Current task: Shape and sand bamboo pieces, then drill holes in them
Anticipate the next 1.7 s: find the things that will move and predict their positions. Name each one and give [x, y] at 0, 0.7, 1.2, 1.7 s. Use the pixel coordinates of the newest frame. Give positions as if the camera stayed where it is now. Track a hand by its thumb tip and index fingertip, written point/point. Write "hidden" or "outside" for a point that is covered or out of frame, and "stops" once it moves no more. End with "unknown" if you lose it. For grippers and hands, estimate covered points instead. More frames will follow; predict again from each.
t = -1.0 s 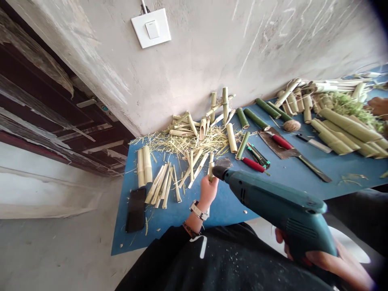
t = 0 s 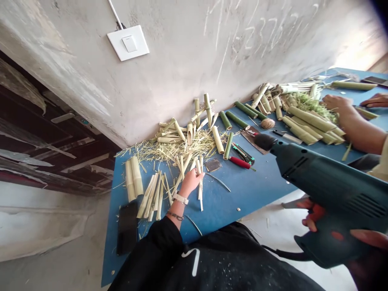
teal electric drill: [327, 186] [283, 157] [277, 158] [274, 161]
left hand: [204, 173]/[201, 176] [128, 142]/[138, 120] [131, 142]/[139, 132] [156, 147]/[157, 133]
right hand: [350, 223]/[315, 198] [297, 176]/[283, 169] [288, 171]/[273, 168] [280, 170]/[291, 179]

